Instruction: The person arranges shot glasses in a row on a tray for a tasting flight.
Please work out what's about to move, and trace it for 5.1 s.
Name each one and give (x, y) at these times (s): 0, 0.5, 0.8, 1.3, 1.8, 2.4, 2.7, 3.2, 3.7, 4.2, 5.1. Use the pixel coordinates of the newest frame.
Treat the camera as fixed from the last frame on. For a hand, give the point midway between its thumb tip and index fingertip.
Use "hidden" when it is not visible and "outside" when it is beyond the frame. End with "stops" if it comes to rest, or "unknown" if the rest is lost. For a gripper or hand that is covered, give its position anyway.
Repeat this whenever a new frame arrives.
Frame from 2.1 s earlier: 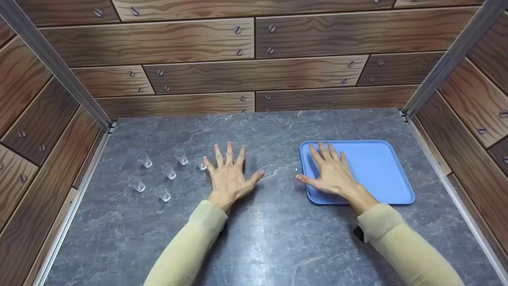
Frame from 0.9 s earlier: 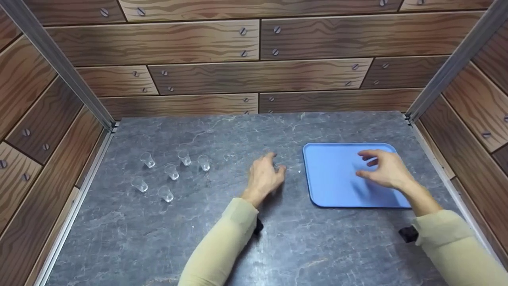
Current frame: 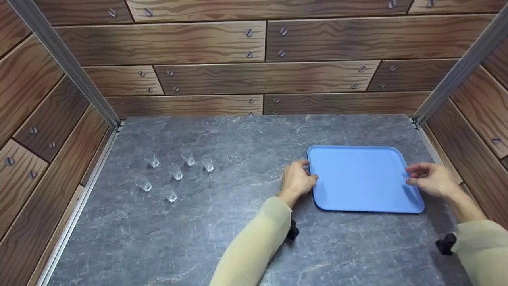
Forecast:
blue plastic tray: (364, 178) (364, 178) (364, 179) (361, 180) (340, 176) (309, 176) (294, 178) (280, 178) stops
left hand: (318, 172) (319, 177) (318, 177) (315, 176) (295, 175) (266, 177) (252, 179) (239, 180) (235, 181) (233, 182) (181, 194)
right hand: (409, 178) (412, 183) (410, 182) (405, 183) (386, 180) (359, 177) (345, 178) (330, 177) (326, 177) stops

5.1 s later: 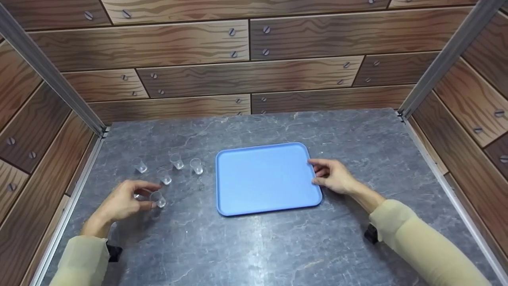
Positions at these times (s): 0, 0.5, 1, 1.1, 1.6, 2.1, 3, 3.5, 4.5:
clear shot glass: (158, 199) (158, 199) (166, 195) (169, 193) (194, 181) (223, 163) (272, 155) (290, 155) (295, 154)
left hand: (170, 199) (170, 201) (177, 196) (181, 194) (204, 183) (233, 166) (283, 155) (300, 155) (305, 155)

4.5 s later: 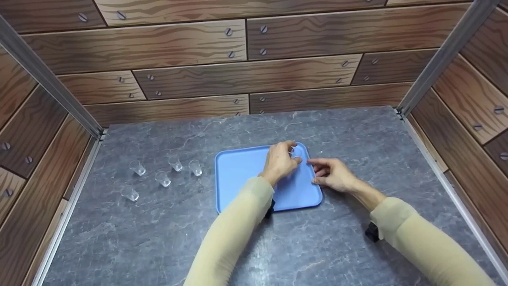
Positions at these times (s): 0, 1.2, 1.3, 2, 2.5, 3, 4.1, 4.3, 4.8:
clear shot glass: (130, 193) (130, 193) (130, 193) (130, 193) (130, 193) (130, 193) (129, 192) (131, 190) (141, 183)
left hand: (304, 155) (271, 171) (267, 171) (202, 169) (160, 178) (147, 188) (142, 192) (145, 189) (156, 181)

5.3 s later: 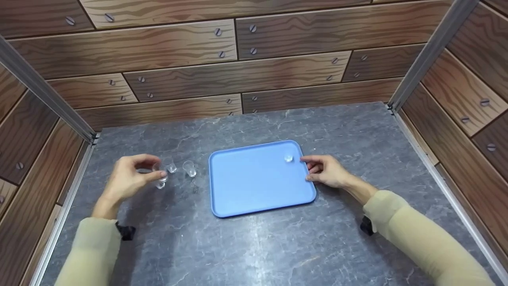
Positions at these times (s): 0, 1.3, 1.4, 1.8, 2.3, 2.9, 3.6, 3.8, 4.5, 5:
clear shot glass: (159, 172) (257, 154) (263, 154) (274, 155) stops
left hand: (175, 171) (269, 154) (274, 154) (285, 155) (287, 157) (286, 155) (265, 149) (256, 150) (214, 159) (179, 167)

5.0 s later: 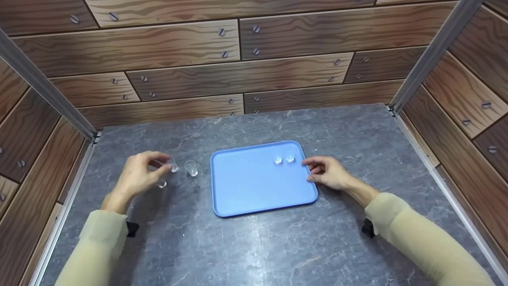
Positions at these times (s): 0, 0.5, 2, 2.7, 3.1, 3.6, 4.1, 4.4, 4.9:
clear shot glass: (161, 183) (161, 183) (156, 175) (169, 165) (190, 161) (226, 161) (254, 159) (262, 158) (263, 157)
left hand: (181, 166) (170, 178) (168, 174) (182, 165) (202, 161) (237, 162) (265, 160) (272, 159) (273, 158)

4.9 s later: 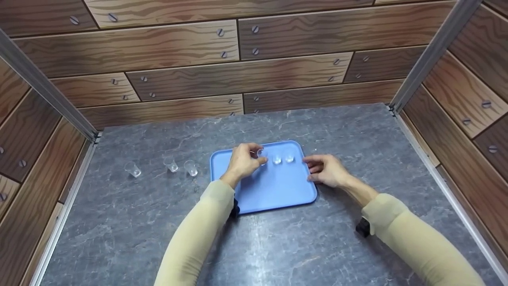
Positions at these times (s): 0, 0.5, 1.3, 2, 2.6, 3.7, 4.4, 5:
clear shot glass: (133, 169) (133, 169) (133, 169) (133, 169) (133, 169) (133, 171) (135, 163) (152, 158)
left hand: (272, 158) (270, 156) (244, 151) (194, 153) (151, 163) (145, 169) (146, 163) (164, 156)

